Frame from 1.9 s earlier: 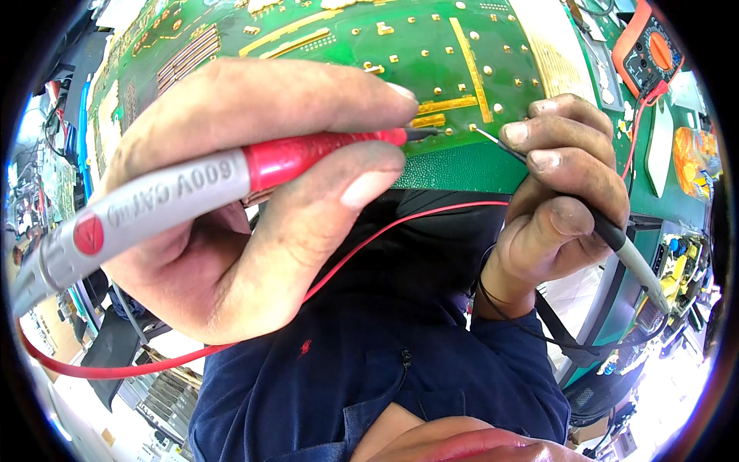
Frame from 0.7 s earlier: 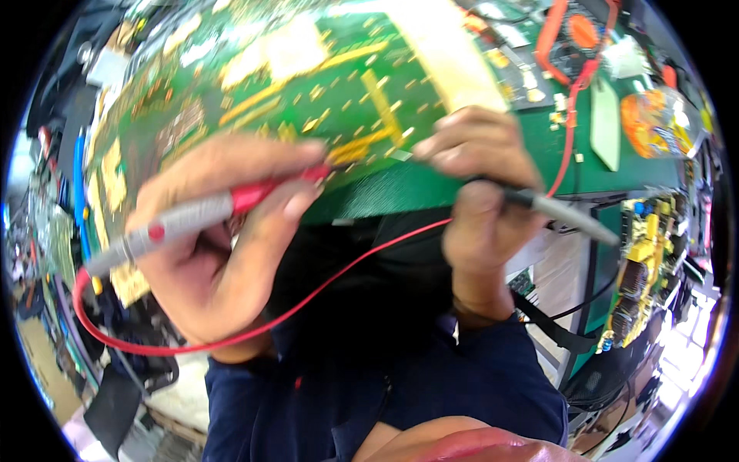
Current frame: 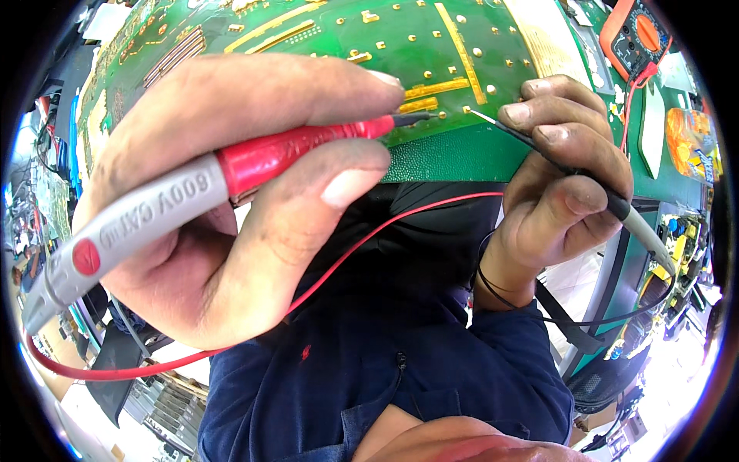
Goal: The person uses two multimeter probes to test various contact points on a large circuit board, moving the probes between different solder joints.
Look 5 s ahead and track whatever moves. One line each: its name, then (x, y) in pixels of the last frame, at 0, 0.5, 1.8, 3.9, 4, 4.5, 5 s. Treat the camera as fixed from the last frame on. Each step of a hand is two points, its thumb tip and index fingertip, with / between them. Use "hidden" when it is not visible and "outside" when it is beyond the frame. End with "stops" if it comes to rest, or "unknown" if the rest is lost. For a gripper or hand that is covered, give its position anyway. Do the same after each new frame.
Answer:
red and grey multimeter probe: (214, 178) (210, 207) (218, 157) (216, 150) (207, 150) (198, 125) (218, 123)
black and grey multimeter probe: (598, 192) (598, 217) (596, 195) (584, 196) (586, 199) (584, 197) (582, 219)
left hand: (334, 168)/(331, 71) (344, 162)/(342, 89) (333, 136)/(351, 65) (283, 134)/(302, 62) (278, 130)/(303, 61) (263, 112)/(302, 68) (355, 117)/(344, 91)
right hand: (585, 219)/(537, 114) (560, 204)/(533, 135) (582, 217)/(538, 120) (581, 253)/(541, 144) (580, 253)/(543, 142) (574, 241)/(531, 135) (495, 199)/(505, 146)

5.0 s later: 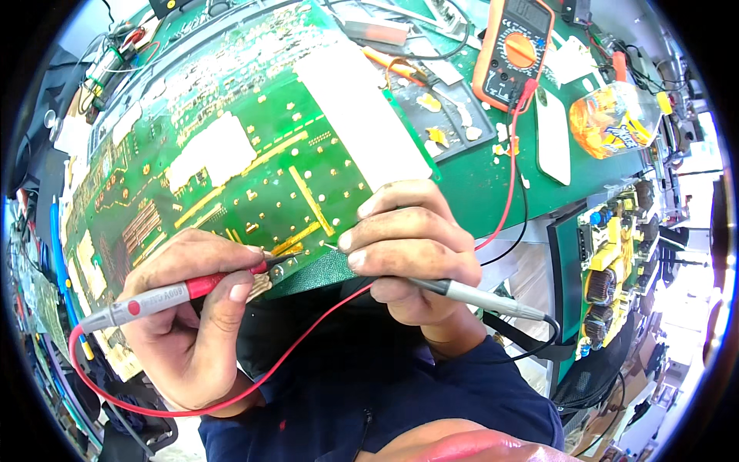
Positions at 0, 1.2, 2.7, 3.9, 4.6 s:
red and grey multimeter probe: (185, 290) (199, 227) (197, 214) (179, 299) (177, 299)
black and grey multimeter probe: (433, 285) (441, 187) (440, 208) (420, 263) (421, 267)
left hand: (250, 274)/(241, 260) (275, 256)/(281, 235) (248, 237)/(263, 220) (246, 281)/(244, 243) (240, 280)/(241, 240)
right hand: (352, 296)/(354, 257) (367, 187)/(361, 183) (391, 198)/(370, 185) (401, 276)/(367, 223) (407, 281)/(370, 229)

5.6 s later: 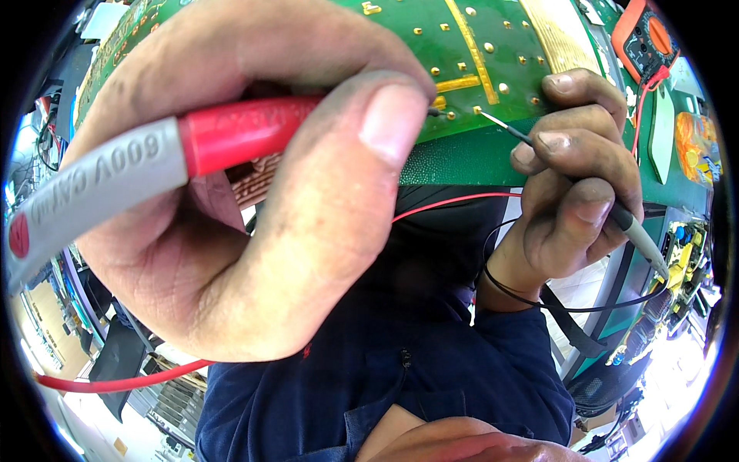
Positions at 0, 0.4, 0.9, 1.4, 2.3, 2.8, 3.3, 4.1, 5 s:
red and grey multimeter probe: (179, 148) (182, 147) (187, 146) (222, 126) (253, 60) (269, 63) (275, 65) (106, 82) (130, 212)
black and grey multimeter probe: (607, 203) (609, 206) (608, 207) (604, 224) (588, 199) (590, 193) (587, 194) (611, 199) (608, 185)
left hand: (345, 108)/(346, 62) (340, 108)/(348, 62) (330, 110)/(343, 59) (378, 102)/(375, 64) (403, 74)/(402, 76) (405, 80)/(405, 82) (397, 84)/(397, 84) (171, 54)/(245, 18) (215, 173)/(249, 76)
right hand: (605, 221)/(540, 132) (604, 215)/(537, 127) (603, 211)/(537, 118) (579, 251)/(530, 138) (500, 156)/(509, 140) (505, 144)/(515, 134) (502, 145)/(511, 134) (552, 159)/(528, 114) (603, 252)/(596, 82)

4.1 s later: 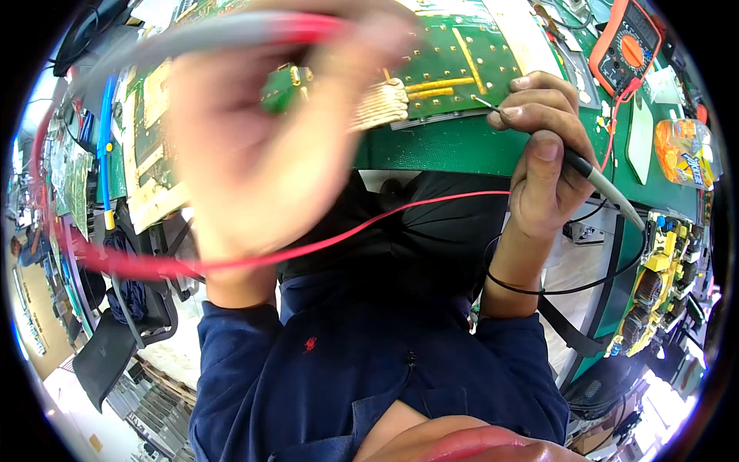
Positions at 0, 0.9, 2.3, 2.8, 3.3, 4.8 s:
red and grey multimeter probe: (266, 28) (256, 114) (269, 63) (268, 77) (274, 77) (269, 84)
black and grey multimeter probe: (574, 159) (559, 135) (544, 152) (548, 156) (537, 160) (543, 150)
left hand: (340, 30)/(356, 28) (359, 90)/(349, 63) (320, 56)/(343, 50) (326, 70)/(338, 59) (339, 78)/(349, 67) (334, 81)/(344, 68)
right hand: (527, 135)/(511, 111) (562, 169)/(548, 80) (509, 144)/(502, 105) (521, 139)/(506, 105) (501, 144)/(485, 108) (511, 145)/(483, 106)

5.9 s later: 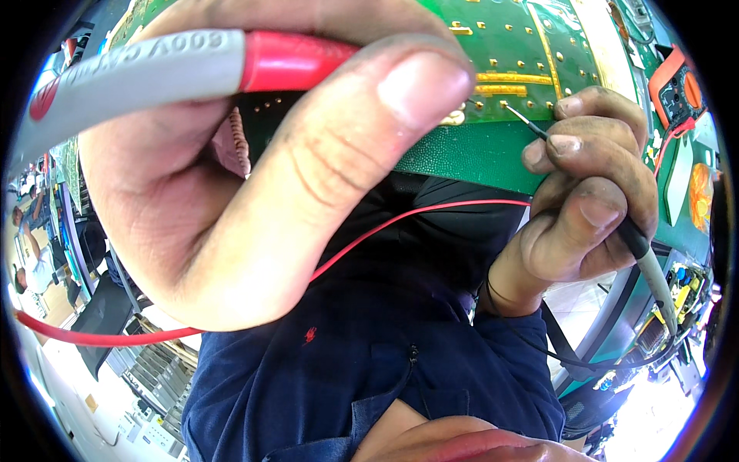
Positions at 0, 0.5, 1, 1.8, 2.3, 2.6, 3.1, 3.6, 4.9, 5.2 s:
red and grey multimeter probe: (240, 61) (247, 61) (285, 70) (254, 85) (280, 74) (324, 62) (354, 28) (313, 25) (314, 28) (317, 31)
black and grey multimeter probe: (625, 226) (628, 226) (626, 214) (618, 191) (613, 182) (623, 179) (641, 175) (649, 187) (638, 185) (638, 185)
left hand: (359, 61)/(382, 37) (361, 65)/(385, 31) (431, 93)/(413, 65) (432, 100)/(427, 78) (430, 92)/(435, 77) (421, 71)/(435, 70) (456, 82)/(447, 57) (451, 74)/(458, 50) (427, 85)/(427, 49) (440, 90)/(447, 57)
right hand: (602, 216)/(558, 130) (604, 214)/(557, 130) (593, 189)/(548, 130) (567, 139)/(551, 106) (560, 134)/(543, 114) (579, 117)/(560, 110) (593, 110)/(561, 106) (635, 152)/(568, 107) (615, 168)/(553, 109) (610, 155)/(549, 103)

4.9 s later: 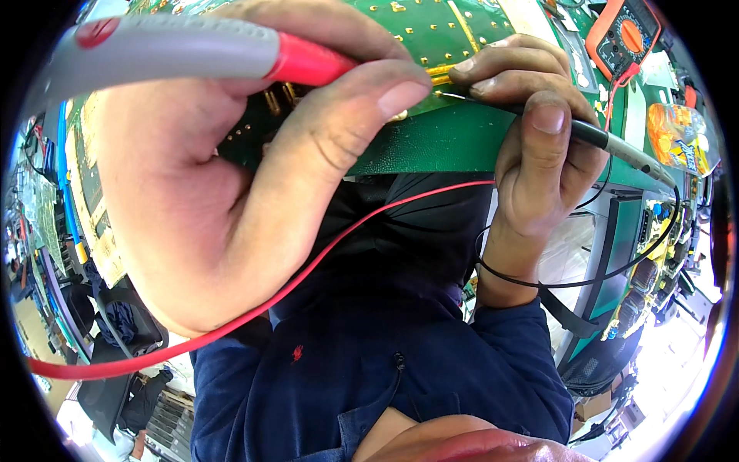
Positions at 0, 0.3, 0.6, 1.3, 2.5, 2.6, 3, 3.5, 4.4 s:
red and grey multimeter probe: (273, 54) (276, 57) (257, 98) (246, 107) (152, 211) (145, 218) (145, 231) (163, 296) (469, 196)
black and grey multimeter probe: (580, 131) (579, 129) (571, 128) (561, 133) (520, 286) (520, 286) (650, 208) (621, 170) (642, 173)
large green circuit board: (387, 14) (387, 14) (387, 14) (387, 14) (355, 36) (354, 37) (347, 32) (455, 39) (486, 39)
left hand: (371, 86)/(367, 58) (381, 88)/(384, 61) (368, 93)/(379, 77) (373, 98)/(372, 80) (289, 262)/(289, 153) (288, 261)/(288, 155) (278, 280)/(281, 160) (275, 277)/(246, 94) (580, 193)/(504, 104)
right hand: (553, 120)/(489, 87) (544, 110)/(484, 82) (501, 97)/(477, 91) (476, 102)/(476, 102) (458, 280)/(439, 187) (471, 288)/(452, 182) (665, 220)/(642, 135) (640, 178)/(612, 95) (644, 194)/(601, 127)

